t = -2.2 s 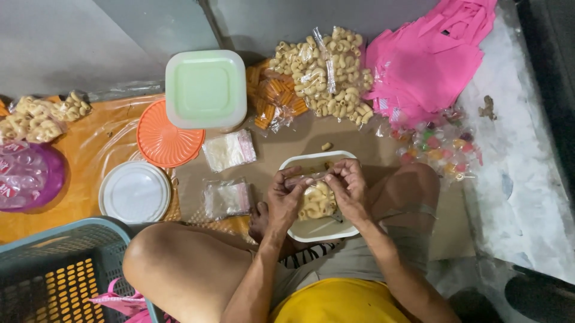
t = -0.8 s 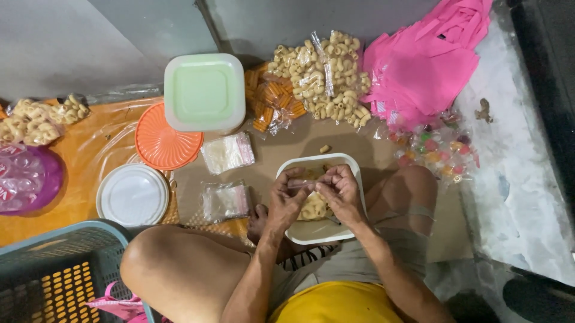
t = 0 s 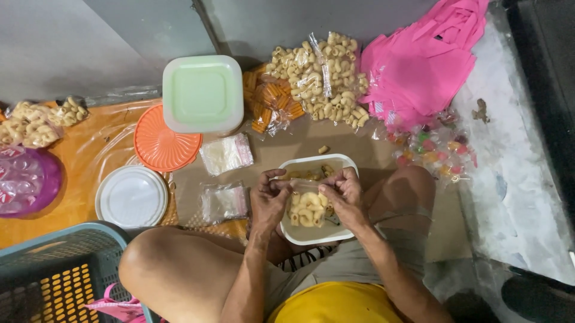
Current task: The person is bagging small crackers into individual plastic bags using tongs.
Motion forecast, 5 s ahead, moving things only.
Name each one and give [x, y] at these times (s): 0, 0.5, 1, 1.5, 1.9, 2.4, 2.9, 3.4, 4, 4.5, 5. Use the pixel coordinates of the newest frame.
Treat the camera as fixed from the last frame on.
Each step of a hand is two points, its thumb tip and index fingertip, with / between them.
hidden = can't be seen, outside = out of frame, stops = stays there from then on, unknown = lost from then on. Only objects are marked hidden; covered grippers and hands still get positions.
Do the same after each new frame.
small clear bag packed with crackers: [307, 206] [309, 212] [307, 205] [308, 205] [309, 139] [306, 64] stops
metal tongs: hidden hidden [318, 212] [318, 212] [318, 212] [319, 196] [309, 194] [331, 189] [318, 183] [314, 178] [312, 169]
left hand: [292, 187]/[285, 171] [316, 193]/[311, 185] [297, 178]/[299, 186] [297, 177]/[293, 183] [251, 181]/[244, 161] [227, 168]/[238, 166] [120, 208]/[126, 186] [226, 180]/[224, 176] [230, 153]/[231, 152] [233, 149]/[233, 136] [225, 150]/[220, 146]
right hand: [321, 186]/[334, 179] [313, 187]/[323, 182] [323, 184]/[335, 181] [300, 203]/[303, 198] [313, 144]/[320, 140] [315, 219]/[322, 202] [329, 213]/[325, 201] [356, 220]/[354, 192] [341, 207]/[341, 189] [336, 201]/[334, 185] [332, 189]/[330, 179]

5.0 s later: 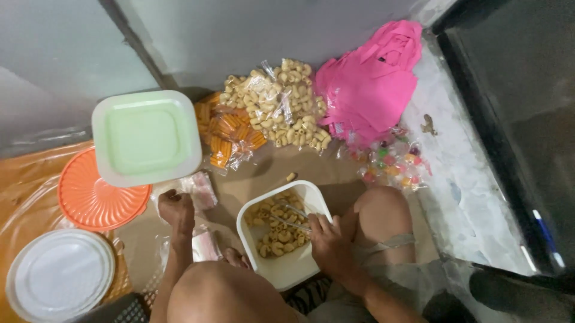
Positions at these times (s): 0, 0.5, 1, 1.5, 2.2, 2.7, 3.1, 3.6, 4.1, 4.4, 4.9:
metal tongs: [295, 218] [317, 229] [325, 283] outside outside [359, 299] [340, 287] [319, 273] [298, 258] [279, 279] [298, 270]
small clear zip bag: hidden [127, 224] [275, 270] [334, 283] [305, 272] [295, 267] [262, 248] [258, 249] [265, 242] [244, 243] [221, 247]
left hand: [183, 196]/[175, 191] [134, 219]/[109, 218] [295, 260]/[295, 275] [325, 287]/[338, 281] [313, 288]/[297, 272] [308, 268]/[286, 249] [278, 250]/[280, 256] [270, 249]/[274, 251] [304, 254]/[290, 242] [252, 242]/[259, 231] [226, 234]/[229, 228]
right hand: [313, 229]/[309, 217] [344, 246]/[336, 231] [336, 291]/[321, 262] outside [372, 297]/[344, 302] [357, 277]/[345, 270] [353, 292]/[341, 277] [332, 275]/[326, 256] [313, 258]/[317, 230] [291, 268]/[283, 247] [314, 265]/[315, 240]

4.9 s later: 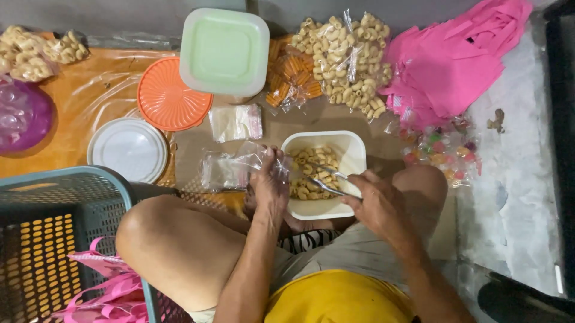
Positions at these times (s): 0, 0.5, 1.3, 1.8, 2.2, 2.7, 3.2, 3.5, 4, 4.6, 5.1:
metal tongs: [334, 182] [319, 178] [325, 166] [333, 190] [310, 178] [312, 176] [335, 174] [327, 171] [335, 168] [329, 175] [315, 175]
small clear zip bag: [263, 161] [266, 161] [263, 163] [262, 162] [267, 161] [278, 158] [265, 159] [264, 159] [265, 158] [265, 158] [273, 155]
left hand: [271, 150]/[274, 149] [261, 146]/[275, 146] [257, 152]/[262, 149] [271, 154]/[272, 150] [284, 154]/[278, 151] [291, 155]/[293, 150] [262, 150]/[269, 148] [261, 153]/[264, 151] [266, 150]/[269, 151] [266, 150]/[271, 148] [272, 152]/[279, 143]
right hand: [341, 199]/[348, 181] [327, 188]/[331, 188] [339, 173]/[341, 175] [353, 210]/[351, 192] [329, 197]/[329, 182] [323, 194]/[324, 174] [348, 189]/[352, 178] [338, 179]/[342, 181] [353, 179]/[356, 182] [344, 189]/[346, 184] [331, 194]/[333, 178]

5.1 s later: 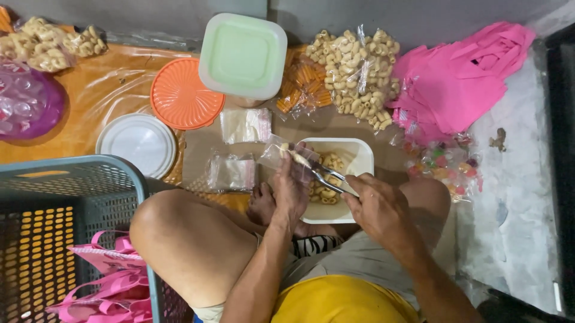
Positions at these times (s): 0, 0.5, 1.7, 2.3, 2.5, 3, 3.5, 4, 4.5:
metal tongs: [330, 178] [326, 179] [342, 185] [327, 181] [353, 180] [358, 186] [353, 183] [327, 193] [339, 189]
left hand: [287, 153]/[294, 145] [287, 157]/[287, 147] [280, 151]/[277, 144] [287, 148]/[282, 145] [283, 151]/[276, 142] [300, 157]/[295, 146] [286, 158]/[281, 151] [300, 158]/[281, 150] [310, 159]/[295, 150]
right hand: [346, 196]/[347, 182] [339, 202]/[343, 183] [353, 201]/[357, 188] [340, 184]/[341, 187] [368, 198]/[369, 186] [380, 198]/[375, 189] [374, 203]/[372, 192] [342, 212]/[343, 203] [356, 206]/[355, 194]

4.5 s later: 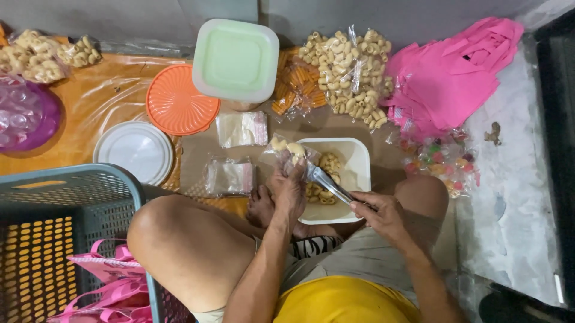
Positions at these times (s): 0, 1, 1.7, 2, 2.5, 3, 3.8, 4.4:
metal tongs: [335, 188] [332, 183] [340, 181] [326, 177] [325, 175] [358, 189] [349, 182] [340, 189]
small clear zip bag: [290, 153] [298, 151] [275, 155] [279, 156] [287, 157] [293, 160] [298, 159] [301, 153]
left hand: [305, 159]/[290, 151] [308, 157]/[293, 143] [264, 155]/[267, 157] [266, 153]/[264, 162] [269, 155]/[264, 156] [273, 156]/[274, 152] [294, 156]/[282, 152] [309, 160]/[290, 157]
right hand: [352, 205]/[351, 193] [340, 200]/[338, 187] [352, 196]/[354, 180] [340, 184]/[341, 180] [338, 179]/[340, 186] [384, 196]/[372, 190] [380, 189]/[376, 188] [365, 197]/[357, 188]

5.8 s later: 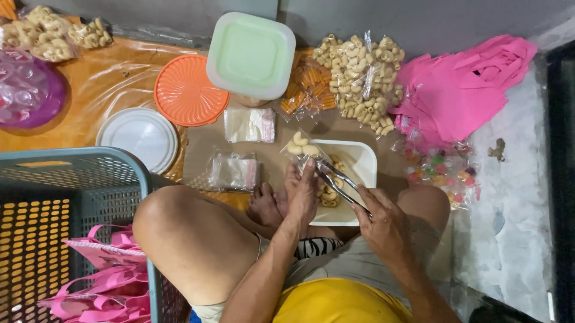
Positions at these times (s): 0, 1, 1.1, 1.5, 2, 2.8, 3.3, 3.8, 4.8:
metal tongs: [342, 187] [350, 193] [352, 195] [349, 196] [371, 209] [366, 214] [357, 208] [353, 208] [352, 214]
small clear zip bag: [304, 151] [318, 149] [320, 154] [314, 161] [329, 175] [325, 168] [227, 144] [247, 171] [247, 171]
left hand: [311, 160]/[304, 155] [309, 166]/[314, 150] [309, 163]/[317, 161] [299, 157]/[299, 144] [318, 164]/[310, 149] [315, 167]/[322, 170] [211, 133]/[205, 121] [241, 123]/[236, 122] [245, 120]/[244, 112]
right hand: [353, 207]/[357, 187] [363, 213]/[364, 193] [367, 215]/[367, 195] [368, 218]/[367, 198] [382, 229]/[382, 208] [375, 235]/[377, 212] [368, 232]/[371, 208] [369, 230]/[370, 206] [368, 236]/[373, 206]

